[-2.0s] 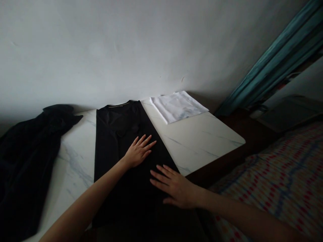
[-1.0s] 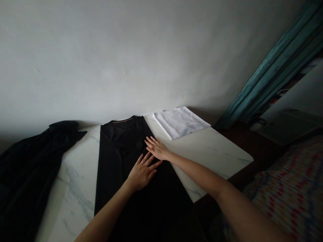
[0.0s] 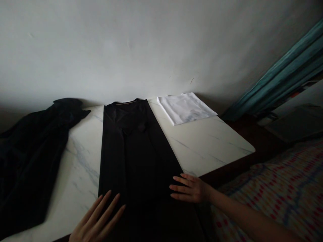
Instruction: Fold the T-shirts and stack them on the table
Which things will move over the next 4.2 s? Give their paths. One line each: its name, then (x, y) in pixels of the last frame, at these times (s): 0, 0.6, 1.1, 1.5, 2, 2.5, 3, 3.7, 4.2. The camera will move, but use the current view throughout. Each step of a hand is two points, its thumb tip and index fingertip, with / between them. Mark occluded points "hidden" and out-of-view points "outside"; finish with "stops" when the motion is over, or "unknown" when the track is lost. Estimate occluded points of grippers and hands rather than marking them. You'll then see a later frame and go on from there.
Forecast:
black T-shirt with white collar trim: (136, 160) (136, 166) (125, 128) (128, 123) (129, 126) (131, 126) (129, 121) stops
left hand: (107, 223)/(122, 211) outside/(119, 224) (72, 124)/(93, 122) (101, 99)/(107, 99) (105, 106)/(105, 106) unknown
right hand: (182, 193)/(172, 200) (188, 206)/(170, 194) (161, 108)/(155, 112) (139, 95)/(138, 98) (144, 100)/(145, 101) (142, 103)/(148, 102) (131, 107)/(132, 102) (133, 117)/(136, 113) (139, 132)/(139, 124)

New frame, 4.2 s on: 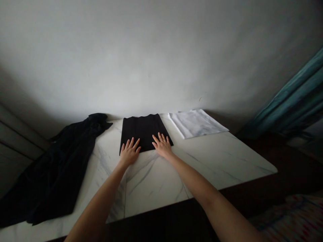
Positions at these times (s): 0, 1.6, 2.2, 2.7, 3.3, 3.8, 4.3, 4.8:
left hand: (140, 148)/(140, 140) (123, 149)/(120, 147) (123, 152)/(119, 151) (131, 145)/(132, 138) (141, 149)/(137, 139) (140, 134)/(138, 128) (138, 128)/(138, 122) (128, 123)/(131, 119)
right hand: (152, 143)/(153, 136) (171, 144)/(177, 146) (171, 143)/(176, 146) (165, 139)/(167, 134) (155, 144)/(161, 135) (151, 131)/(153, 125) (148, 124)/(148, 119) (151, 120)/(151, 116)

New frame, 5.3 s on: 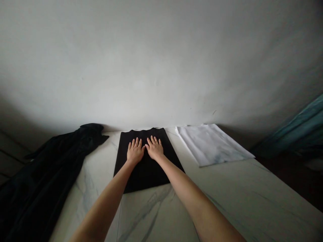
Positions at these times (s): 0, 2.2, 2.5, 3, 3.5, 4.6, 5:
black T-shirt with white collar trim: (146, 158) (147, 160) (147, 159) (152, 177) (154, 181) stops
left hand: (144, 146)/(142, 139) (108, 201)/(117, 196) (112, 195)/(116, 196) outside/(114, 241) (146, 169)/(141, 156) (125, 148)/(122, 146) (127, 150)/(121, 149)
right hand: (146, 144)/(148, 138) (183, 175)/(188, 182) (182, 175)/(189, 182) (198, 204)/(212, 215) (163, 158)/(165, 147) (170, 142)/(171, 140) (167, 143)/(170, 140)

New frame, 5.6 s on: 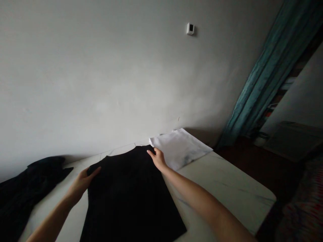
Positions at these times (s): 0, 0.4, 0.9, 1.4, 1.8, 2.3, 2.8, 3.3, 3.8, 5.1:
black T-shirt with white collar trim: (131, 195) (192, 171) (199, 158) (182, 150) (180, 156) (180, 155) (181, 150) stops
right hand: (147, 150)/(149, 154) (217, 135)/(214, 135) (203, 125)/(202, 125) (182, 122)/(183, 123) (179, 131)/(180, 132) (181, 133)/(183, 135) (201, 147)/(203, 150) (201, 147)/(203, 149) (196, 138)/(198, 139) (181, 145)/(180, 141)

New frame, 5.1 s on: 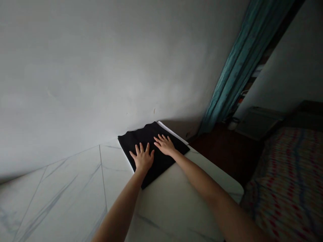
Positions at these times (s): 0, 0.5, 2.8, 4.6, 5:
black T-shirt with white neck label: hidden hidden outside outside (66, 241)
left hand: (153, 151)/(149, 143) (152, 164)/(147, 153) outside unknown
right hand: (154, 143)/(154, 138) (170, 142)/(171, 136) outside unknown

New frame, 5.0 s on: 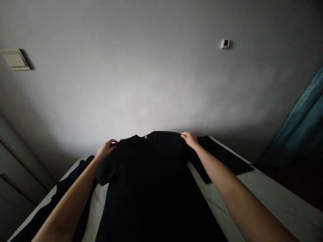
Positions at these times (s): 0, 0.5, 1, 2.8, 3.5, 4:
black T-shirt with white neck label: (151, 192) (153, 192) (155, 189) (160, 217) (153, 191) (153, 187)
left hand: (116, 147)/(117, 144) (128, 153)/(126, 151) (127, 151)/(127, 150) unknown
right hand: (182, 136)/(181, 136) (171, 148)/(174, 149) (177, 143)/(177, 144) (211, 205)/(203, 197) (162, 147)/(161, 146) (163, 147)/(162, 146)

